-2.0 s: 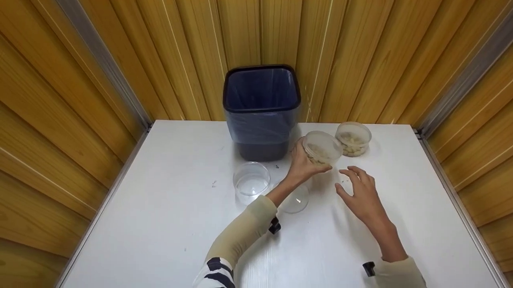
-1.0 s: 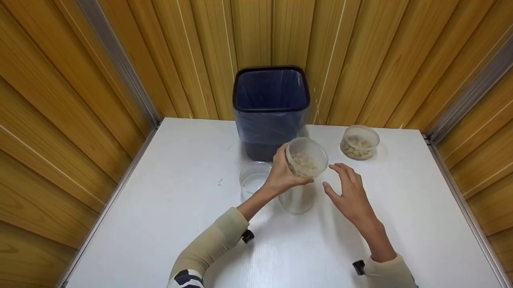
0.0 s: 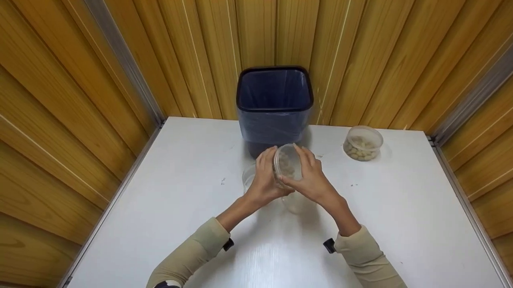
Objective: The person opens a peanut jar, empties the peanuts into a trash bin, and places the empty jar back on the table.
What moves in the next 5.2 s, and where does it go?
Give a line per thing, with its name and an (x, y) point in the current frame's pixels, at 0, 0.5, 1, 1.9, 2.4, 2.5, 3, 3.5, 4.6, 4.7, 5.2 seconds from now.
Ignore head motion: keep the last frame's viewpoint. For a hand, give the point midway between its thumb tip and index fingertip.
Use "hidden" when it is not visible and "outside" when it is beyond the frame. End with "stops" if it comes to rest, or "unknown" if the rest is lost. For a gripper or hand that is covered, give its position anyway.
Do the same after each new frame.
clear plastic peanut jar: (284, 166) (282, 170) (301, 173) (308, 177) (306, 177) (305, 178) (307, 174) stops
translucent round jar lid: (291, 165) (292, 169) (311, 171) (319, 176) (316, 176) (315, 178) (317, 172) stops
left hand: (290, 173) (292, 176) (308, 178) (317, 181) stops
right hand: (291, 163) (289, 166) (308, 173) (317, 175) (313, 175) (311, 180) (317, 167) (313, 173) (314, 174) (315, 174) (315, 169)

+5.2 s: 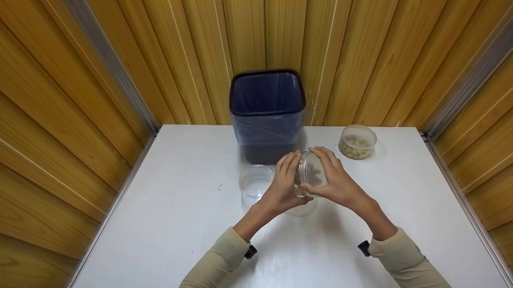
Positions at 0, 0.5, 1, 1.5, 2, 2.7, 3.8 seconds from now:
translucent round jar lid: (313, 172) (312, 177) (322, 174) (340, 177) (355, 182) (365, 185) (357, 182)
right hand: (310, 170) (307, 179) (317, 176) (335, 180) (351, 183) (367, 184) (367, 186)

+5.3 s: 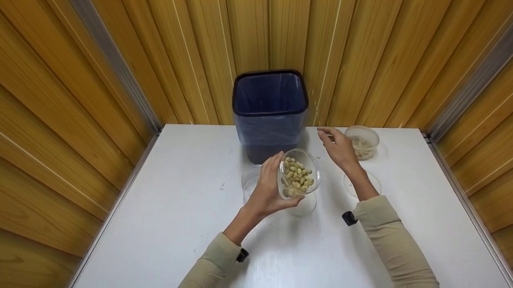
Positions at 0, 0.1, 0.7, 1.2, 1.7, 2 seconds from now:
clear plastic peanut jar: (297, 174) (298, 174) (290, 172) (280, 170) (273, 169) (270, 169)
left hand: (297, 179) (297, 179) (288, 176) (280, 175) (273, 174) (270, 174)
right hand: (324, 132) (321, 128) (319, 113) (312, 106) stops

